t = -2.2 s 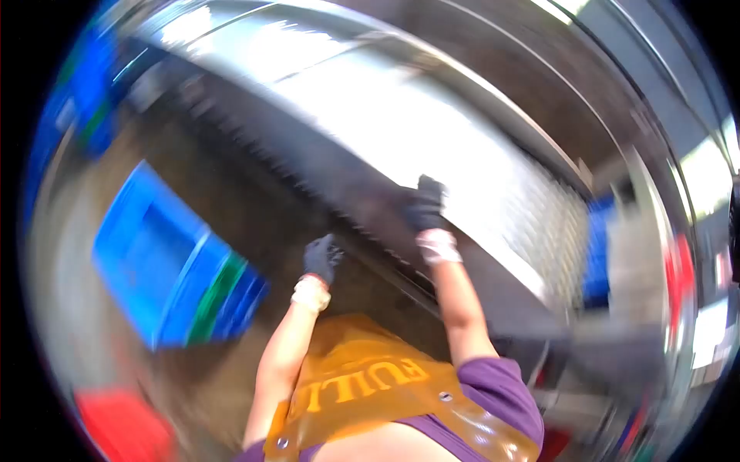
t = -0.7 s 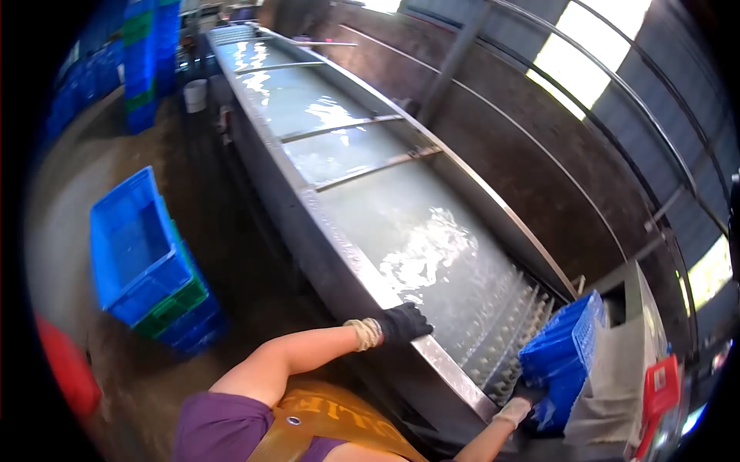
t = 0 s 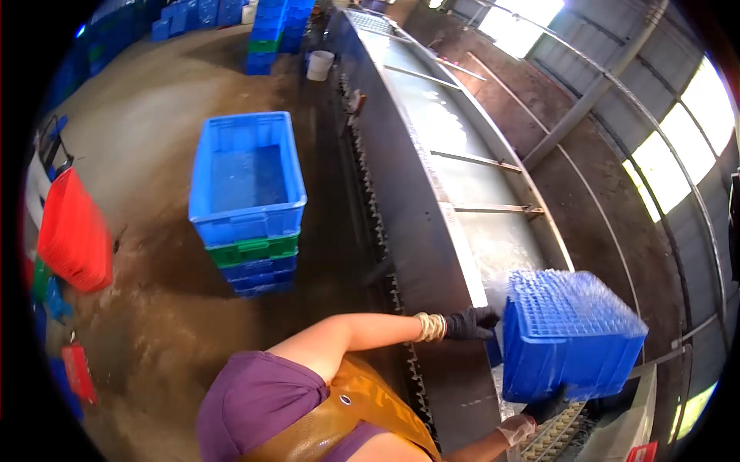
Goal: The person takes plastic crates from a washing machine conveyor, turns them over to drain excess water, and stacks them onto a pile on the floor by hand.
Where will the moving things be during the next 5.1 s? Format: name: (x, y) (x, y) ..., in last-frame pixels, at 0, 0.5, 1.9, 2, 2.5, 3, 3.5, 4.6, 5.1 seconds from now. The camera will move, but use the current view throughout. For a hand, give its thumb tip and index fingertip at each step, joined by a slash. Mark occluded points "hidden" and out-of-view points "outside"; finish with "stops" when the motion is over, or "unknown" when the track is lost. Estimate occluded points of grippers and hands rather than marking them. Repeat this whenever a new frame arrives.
blue plastic crate: (569, 335) (489, 237) (247, 178) (246, 173) (250, 166) (235, 144) stops
blue plastic crate: hidden hidden hidden hidden hidden (575, 451) (575, 451) (572, 446) (571, 435)
left hand: (492, 336)/(500, 320) (432, 232)/(426, 192) (174, 182)/(169, 171) (171, 170)/(166, 156) (178, 176)/(174, 172) (305, 258)/(293, 241) (493, 388)/(515, 378) stops
right hand: (567, 384)/(568, 379) (492, 303)/(513, 288) (323, 166)/(323, 160) (315, 157)/(316, 152) (318, 147)/(321, 143) (474, 353)/(479, 347) (554, 457)/outside (558, 442)/(564, 446) (549, 442)/(552, 445)

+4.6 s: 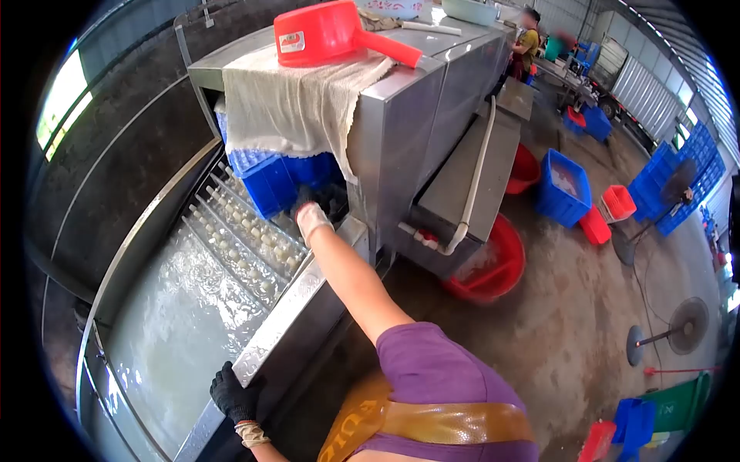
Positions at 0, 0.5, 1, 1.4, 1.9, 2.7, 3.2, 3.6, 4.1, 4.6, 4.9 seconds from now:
blue plastic crate: (281, 171) (270, 175) (243, 213) (184, 380) (166, 442) outside hidden hidden hidden hidden hidden
left hand: (261, 383)/(227, 366) (257, 383)/(226, 367) (247, 381)/(233, 372) (247, 423)/(229, 406) outside outside unknown
right hand: (281, 194)/(285, 177) (286, 199)/(290, 188) (261, 258)/(251, 245) (233, 421)/(205, 405) outside outside unknown

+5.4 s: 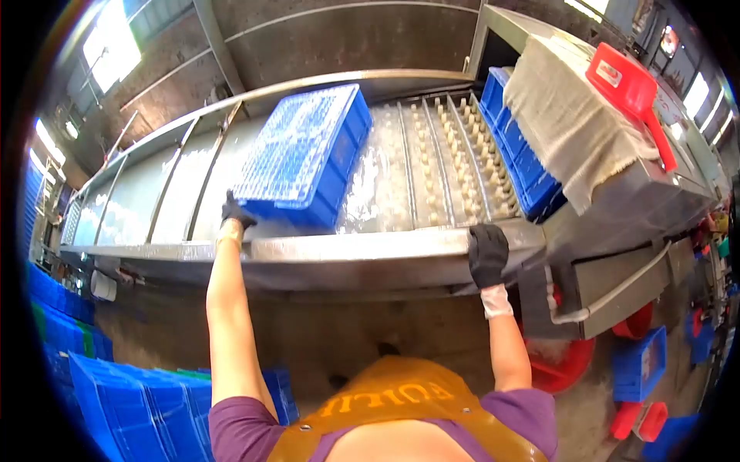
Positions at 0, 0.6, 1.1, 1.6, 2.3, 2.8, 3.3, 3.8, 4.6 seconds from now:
blue plastic crate: (304, 156) (319, 145) (381, 126) (379, 136) (175, 267) (153, 282) hidden hidden hidden
left hand: (255, 221)/(227, 190) (274, 195)/(257, 167) (388, 113)/(377, 81) (373, 162)/(347, 127) (225, 340)/(181, 347) (167, 381)/(118, 371) unknown
right hand: (475, 238)/(476, 229) (479, 233)/(482, 222) (428, 231)/(428, 214) (405, 197)/(383, 190) (213, 302)/(198, 300) (252, 287)/(256, 247) (92, 394)/(67, 347) (105, 416)/(85, 388) (482, 237)/(483, 229)

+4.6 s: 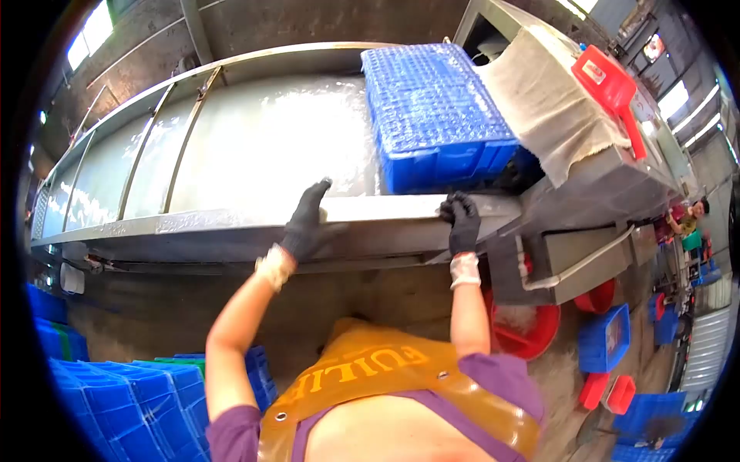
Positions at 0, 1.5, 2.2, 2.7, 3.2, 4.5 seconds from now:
blue plastic crate: (437, 115) (159, 294) (114, 287) hidden hidden hidden
left hand: (341, 226)/(324, 184) (169, 356)/(114, 356) unknown
right hand: (455, 202)/(456, 194) (236, 301)/(208, 287) (227, 283)/(229, 237) unknown

